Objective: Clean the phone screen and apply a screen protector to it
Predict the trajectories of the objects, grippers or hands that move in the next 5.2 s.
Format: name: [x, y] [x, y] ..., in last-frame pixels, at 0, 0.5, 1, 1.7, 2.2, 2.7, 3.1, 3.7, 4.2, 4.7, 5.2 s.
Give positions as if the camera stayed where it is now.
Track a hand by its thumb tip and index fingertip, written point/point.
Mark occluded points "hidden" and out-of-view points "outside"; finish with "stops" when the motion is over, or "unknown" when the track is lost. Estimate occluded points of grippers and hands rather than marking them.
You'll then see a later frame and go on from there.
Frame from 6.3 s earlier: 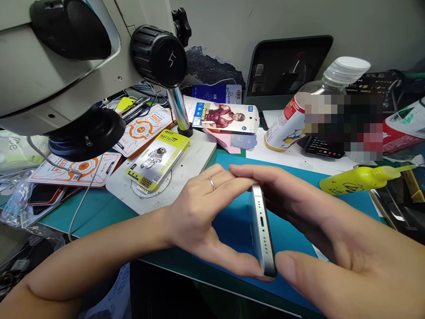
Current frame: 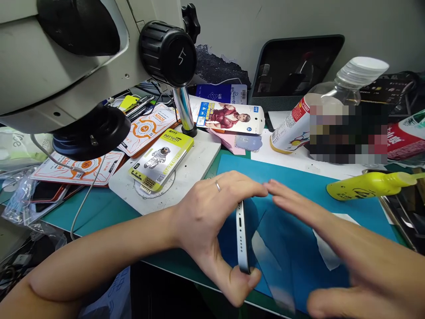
smartphone with black screen: [243, 235] [252, 228] [275, 220] stops
clear glass screen protector: hidden [299, 258] [297, 186] [277, 207] [280, 209] [280, 208] [281, 201] [292, 180] [287, 178] [282, 177] [274, 177]
left hand: [258, 280]/[287, 203] [261, 270]/[272, 190] [245, 231]/[265, 184] [260, 244]/[264, 182] [255, 221]/[263, 183] [257, 220]/[259, 180] [261, 207]/[256, 176] [257, 184]/[284, 154] [252, 171]/[273, 151] [245, 181]/[261, 152] [246, 184]/[253, 156]

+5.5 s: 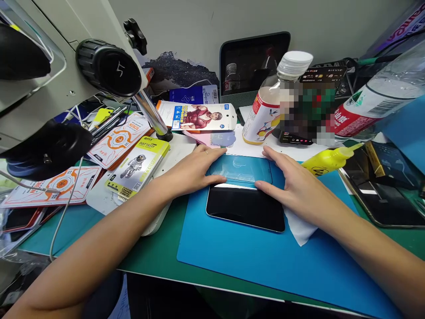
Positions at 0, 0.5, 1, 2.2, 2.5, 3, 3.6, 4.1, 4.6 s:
white cleaning cloth: [301, 222] [301, 222] [301, 222] [271, 193] [276, 197] [279, 208] [251, 207] [251, 202] [276, 209]
left hand: [223, 178]/[227, 150] [222, 180]/[226, 154] [225, 179]/[226, 156] [224, 200]/[232, 195] [240, 225]/[237, 188] [231, 243]/[236, 188] [234, 241]/[230, 190] [223, 174]/[212, 184] [216, 184]/[204, 191]
right hand: [254, 180]/[259, 145] [256, 177]/[259, 146] [257, 177]/[259, 149] [294, 203]/[272, 204] [296, 217]/[266, 206] [300, 229]/[268, 221] [279, 272]/[241, 219] [265, 259]/[241, 208] [274, 232]/[257, 209]

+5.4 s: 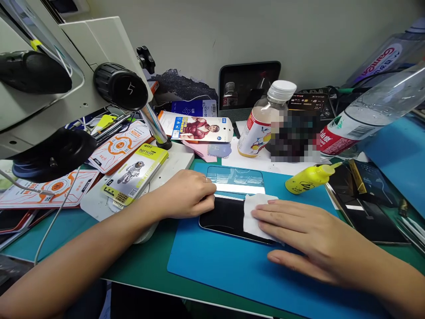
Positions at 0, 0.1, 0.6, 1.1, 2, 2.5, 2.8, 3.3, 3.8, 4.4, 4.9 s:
white cleaning cloth: [262, 216] [264, 220] [260, 216] [272, 217] [260, 226] [243, 219] [227, 215] [216, 204] [222, 197] [213, 208] [216, 202]
left hand: [209, 194]/[198, 201] [210, 194]/[199, 201] [211, 194]/[200, 202] [207, 196]/[197, 202] [207, 239]/[208, 199] [206, 240]/[209, 198] [206, 240]/[211, 197] [223, 235]/[214, 190] [218, 208]/[214, 190] [216, 211]/[217, 191] [216, 211]/[216, 193]
right hand: [270, 250]/[253, 226] [270, 253]/[253, 227] [270, 245]/[252, 226] [280, 259]/[260, 218] [282, 297]/[252, 239] [262, 298]/[231, 233] [243, 312]/[217, 229] [200, 301]/[196, 212] [200, 283]/[202, 202] [201, 301]/[197, 214] [204, 293]/[197, 214]

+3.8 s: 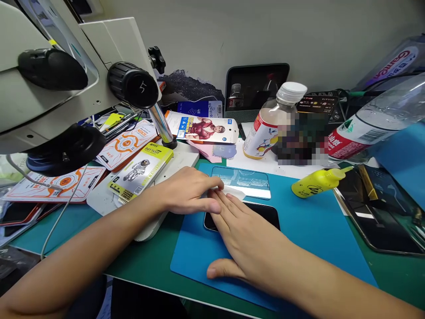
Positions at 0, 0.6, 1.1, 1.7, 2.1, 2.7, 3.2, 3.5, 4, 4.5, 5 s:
white cleaning cloth: [227, 198] [217, 210] [220, 203] [223, 204] [231, 206] [232, 201] [224, 203] [226, 204] [236, 206] [276, 223] [258, 229]
left hand: [224, 209]/[218, 192] [223, 212]/[221, 192] [223, 212]/[221, 195] [224, 213]/[221, 195] [225, 212]/[226, 187] [226, 214]/[225, 190] [226, 214]/[223, 193] [226, 214]/[223, 194] [225, 214]/[223, 193] [228, 242]/[222, 197] [229, 245]/[222, 198]
right hand: [203, 285]/[207, 203] [204, 304]/[201, 215] [208, 296]/[201, 214] [216, 287]/[207, 213] [222, 262]/[217, 217] [225, 256]/[214, 209] [227, 259]/[216, 211] [227, 260]/[215, 214] [237, 253]/[223, 213] [291, 288]/[275, 229] [264, 306]/[243, 239]

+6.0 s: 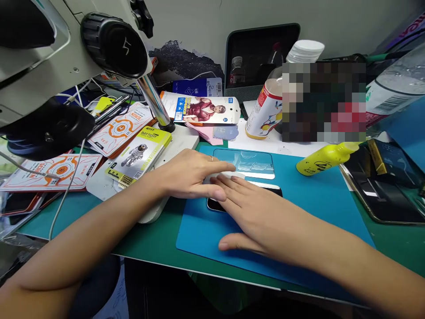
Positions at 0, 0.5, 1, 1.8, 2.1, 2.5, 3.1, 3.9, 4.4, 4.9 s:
white cleaning cloth: [224, 183] [226, 191] [245, 195] [247, 193] [246, 193] [255, 191] [259, 187] [283, 206] [277, 205] [232, 197]
left hand: [230, 199]/[232, 171] [231, 204]/[228, 182] [235, 208]/[234, 181] [234, 208]/[236, 182] [232, 204]/[237, 184] [226, 187]/[233, 172] [228, 218]/[227, 179] [212, 215]/[228, 178] [212, 218]/[226, 179] [214, 225]/[223, 179]
right hand: [215, 247]/[208, 192] [221, 225]/[214, 203] [231, 223]/[242, 220] [231, 210]/[242, 216] [232, 210]/[237, 214] [250, 197]/[259, 212] [258, 216]/[246, 188] [288, 278]/[275, 218] [272, 276]/[265, 216] [213, 286]/[215, 207]

